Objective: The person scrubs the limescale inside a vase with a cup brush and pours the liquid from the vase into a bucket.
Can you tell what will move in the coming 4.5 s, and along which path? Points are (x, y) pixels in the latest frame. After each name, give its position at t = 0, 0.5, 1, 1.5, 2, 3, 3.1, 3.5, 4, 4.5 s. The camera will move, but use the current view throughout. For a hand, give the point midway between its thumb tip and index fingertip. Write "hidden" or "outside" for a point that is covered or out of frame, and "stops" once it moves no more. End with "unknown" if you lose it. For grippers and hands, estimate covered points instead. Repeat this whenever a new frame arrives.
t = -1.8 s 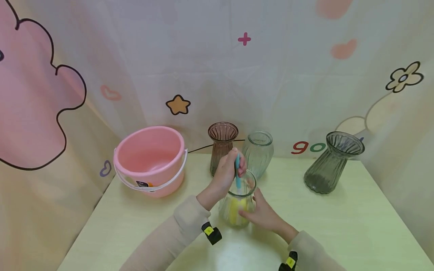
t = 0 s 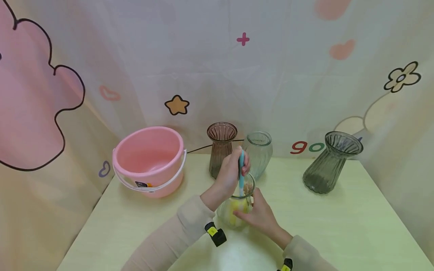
yellow sponge cup brush with blue handle: (241, 192) (240, 193) (239, 172) (237, 178) (238, 190) (237, 166) (237, 167) (237, 183) (239, 192) (238, 183)
left hand: (243, 155) (241, 156) (241, 134) (237, 139) (238, 153) (232, 127) (232, 130) (235, 147) (238, 154) (236, 144)

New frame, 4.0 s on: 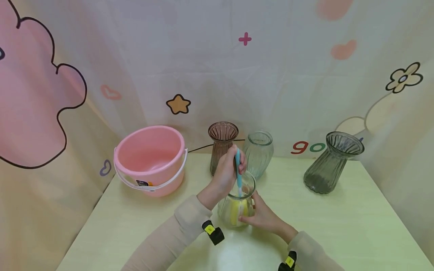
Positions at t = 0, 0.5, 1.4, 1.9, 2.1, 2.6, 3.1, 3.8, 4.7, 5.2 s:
yellow sponge cup brush with blue handle: (239, 191) (239, 183) (241, 191) (240, 191) (240, 191) (239, 173) (239, 177) (241, 189) (238, 166) (240, 186)
left hand: (240, 154) (237, 143) (239, 151) (239, 154) (239, 154) (237, 134) (238, 139) (241, 154) (236, 127) (237, 148)

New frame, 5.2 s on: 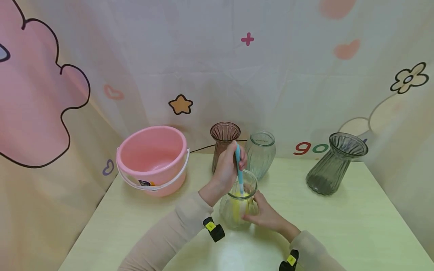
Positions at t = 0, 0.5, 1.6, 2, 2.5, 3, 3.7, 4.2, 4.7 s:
yellow sponge cup brush with blue handle: (241, 187) (240, 191) (239, 176) (241, 192) (240, 194) (236, 172) (236, 180) (239, 192) (238, 176)
left hand: (239, 148) (240, 154) (237, 138) (243, 156) (241, 155) (235, 134) (235, 144) (238, 155) (239, 137)

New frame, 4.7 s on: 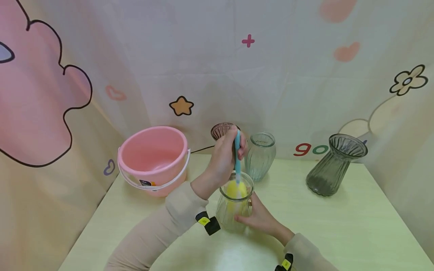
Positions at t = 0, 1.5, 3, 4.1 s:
yellow sponge cup brush with blue handle: (238, 176) (195, 203) stops
left hand: (239, 137) (210, 146) (210, 165) (148, 160)

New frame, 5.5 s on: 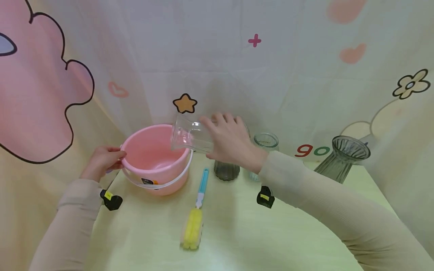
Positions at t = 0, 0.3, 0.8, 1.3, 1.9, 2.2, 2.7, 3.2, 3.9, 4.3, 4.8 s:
clear wide-bottomed glass vase: (205, 138) (196, 126) (190, 120) (190, 121) (201, 132) (207, 156) (233, 183) (265, 188) (294, 182) stops
left hand: (132, 151) (131, 150) (132, 150) (130, 149) (187, 142) (204, 155) (227, 181) (255, 185) (281, 179) (284, 177) (280, 177)
right hand: (205, 138) (195, 128) (190, 129) (188, 121) (203, 132) (208, 154) (230, 179) (259, 184) (287, 178) (290, 175) (294, 176)

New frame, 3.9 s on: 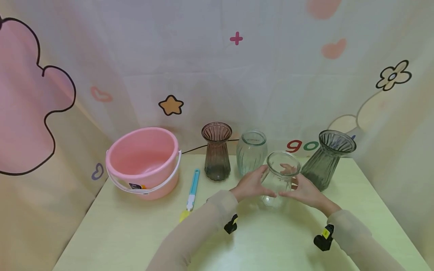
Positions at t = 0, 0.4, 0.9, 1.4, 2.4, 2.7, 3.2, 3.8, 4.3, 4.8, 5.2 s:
dark gray ribbed glass vase: (325, 161) (325, 161) (325, 161) (325, 161) (325, 164) (325, 172) (321, 196) (281, 206) (247, 200) (229, 197) (229, 197)
left hand: (271, 177) (274, 174) (270, 174) (258, 187) (273, 199) (277, 200) (290, 203) (275, 202) (245, 196) (229, 195) (220, 192)
right hand: (277, 175) (280, 172) (284, 173) (319, 169) (322, 155) (321, 165) (314, 188) (276, 197) (243, 192) (227, 189) (227, 188)

